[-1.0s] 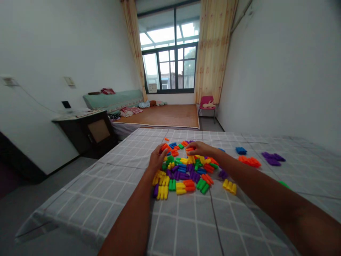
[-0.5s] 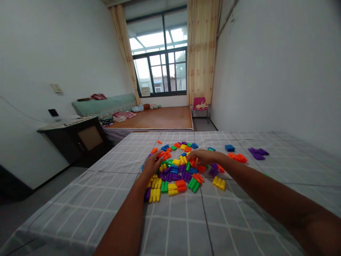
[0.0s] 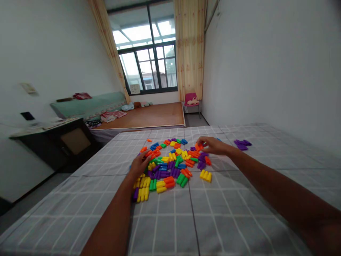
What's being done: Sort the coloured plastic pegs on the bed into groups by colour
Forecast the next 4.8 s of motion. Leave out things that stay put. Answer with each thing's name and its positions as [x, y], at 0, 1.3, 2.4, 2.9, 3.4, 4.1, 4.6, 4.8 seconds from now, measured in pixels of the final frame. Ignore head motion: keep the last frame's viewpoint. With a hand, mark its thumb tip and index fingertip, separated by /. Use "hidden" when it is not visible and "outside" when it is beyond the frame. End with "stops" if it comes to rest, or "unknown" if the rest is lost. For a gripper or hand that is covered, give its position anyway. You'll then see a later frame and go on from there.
orange peg block: [199, 147] [232, 151] [233, 151] [233, 151] [233, 151] hidden hidden hidden
orange peg block: [143, 150] [143, 150] [150, 147] [195, 149] [228, 136] [233, 147] [219, 161] [217, 160]
left hand: [151, 156]/[150, 151] [152, 157]/[150, 152] [154, 149]/[153, 147] [200, 154]/[195, 152] [185, 161]/[186, 155] stops
right hand: [204, 151]/[199, 147] [236, 155]/[227, 148] [226, 145]/[219, 140] [202, 162]/[195, 151] [228, 140]/[225, 136] [235, 151]/[229, 146] [221, 162]/[219, 158] [220, 163]/[219, 160]

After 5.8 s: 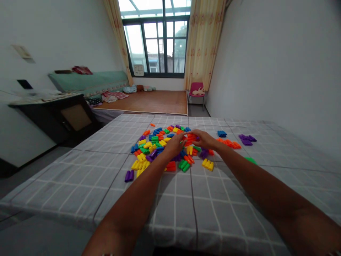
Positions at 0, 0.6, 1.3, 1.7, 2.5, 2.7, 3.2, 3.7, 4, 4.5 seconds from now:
orange peg block: [189, 137] [226, 135] [225, 142] hidden hidden hidden hidden hidden hidden hidden
orange peg block: hidden [185, 139] [186, 141] [199, 144] [231, 151] [229, 150] [227, 150] [226, 150] hidden hidden
left hand: [185, 141]/[186, 134] [186, 141]/[187, 138] [186, 143]/[187, 139] [199, 148]/[195, 144] [195, 146]/[196, 144] [194, 145]/[195, 145] [190, 143]/[192, 142] [171, 130]/[172, 129] [165, 141]/[165, 138] [161, 140]/[162, 141]
right hand: [194, 143]/[187, 134] [226, 138]/[223, 136] [224, 146]/[222, 143] [207, 148]/[204, 139] [232, 151]/[230, 149] [228, 149]/[225, 147] [226, 152]/[223, 147] [224, 152]/[223, 147] [202, 145]/[201, 144] [178, 134]/[180, 133]

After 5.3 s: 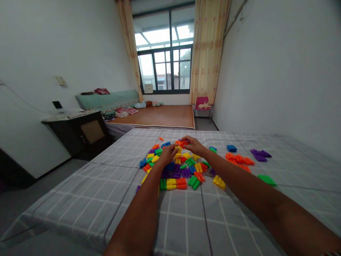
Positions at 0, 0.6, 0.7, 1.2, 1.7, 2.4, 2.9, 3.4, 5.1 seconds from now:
orange peg block: [182, 143] [225, 145] [237, 149] [248, 161] [247, 161] hidden hidden hidden hidden
orange peg block: hidden [179, 142] [179, 142] [179, 142] [179, 142] [179, 142] [179, 142] [183, 144] [250, 161]
left hand: [178, 149]/[180, 147] [180, 153]/[182, 149] [180, 153]/[182, 149] [181, 153]/[181, 149] [181, 154]/[181, 150] [186, 152]/[186, 145] [163, 148]/[165, 145] [160, 148]/[163, 145] [156, 147]/[158, 145]
right hand: [184, 147]/[181, 142] [226, 148]/[223, 142] [238, 151]/[237, 147] [244, 163]/[247, 161] [249, 171]/[249, 165] [218, 162]/[214, 160] [186, 146]/[181, 144] [185, 148]/[182, 144] unknown

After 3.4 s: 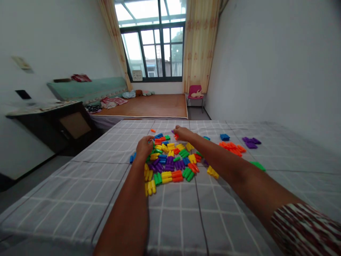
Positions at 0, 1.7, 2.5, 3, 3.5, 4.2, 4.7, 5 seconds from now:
orange peg block: [176, 136] [242, 149] hidden hidden hidden hidden hidden hidden
orange peg block: hidden [147, 140] [183, 134] [238, 133] [251, 146] [249, 153] [252, 144] [247, 148]
left hand: [152, 141]/[155, 138] [147, 140]/[149, 138] [182, 137]/[178, 134] [212, 140]/[208, 138] [150, 140]/[148, 138] [148, 143]/[147, 141] stops

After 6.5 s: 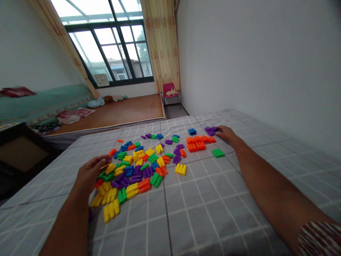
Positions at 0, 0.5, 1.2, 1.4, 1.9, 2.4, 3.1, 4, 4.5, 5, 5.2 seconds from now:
orange peg block: [112, 152] [112, 152] [112, 152] [113, 154] [146, 150] [211, 135] [211, 140] [210, 139] [210, 139] [210, 139] hidden
orange peg block: hidden hidden hidden hidden hidden hidden [166, 160] [163, 162] [151, 155] [205, 127] [208, 133]
left hand: [109, 160]/[108, 158] [108, 160]/[108, 158] [105, 158]/[106, 156] [115, 155]/[114, 154] [150, 151]/[149, 150] [154, 152]/[155, 149] [128, 152]/[131, 149] [139, 161]/[144, 158] [149, 157]/[149, 153] [143, 156]/[144, 152] [135, 156]/[136, 151]
right hand: [216, 135]/[214, 129] [213, 140]/[211, 136] [162, 149]/[163, 148] [141, 167]/[140, 168] [151, 156]/[145, 152] [210, 132]/[212, 131] [209, 135]/[212, 137] [167, 163]/[159, 160] [153, 160]/[146, 154] [205, 134]/[199, 126] [211, 136]/[205, 130]

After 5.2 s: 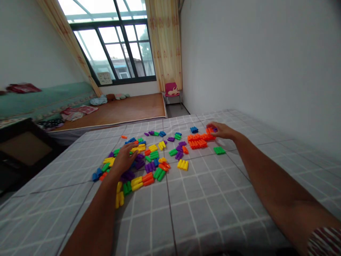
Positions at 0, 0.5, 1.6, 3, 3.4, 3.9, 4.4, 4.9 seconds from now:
orange peg block: hidden [133, 153] [185, 137] [190, 134] [190, 135] [195, 135] [199, 133] [196, 137]
left hand: [139, 151]/[140, 147] [139, 155]/[140, 153] [185, 143]/[189, 134] [187, 135]/[188, 131] [186, 134]/[188, 132] [193, 139]/[193, 133] [197, 141]/[197, 132] [195, 141]/[196, 130]
right hand: [212, 134]/[207, 128] [208, 138]/[202, 131] [203, 129]/[199, 129] [196, 127]/[195, 127] [193, 132]/[190, 132] [200, 131]/[200, 131] [203, 130]/[202, 129] [201, 136]/[202, 137]

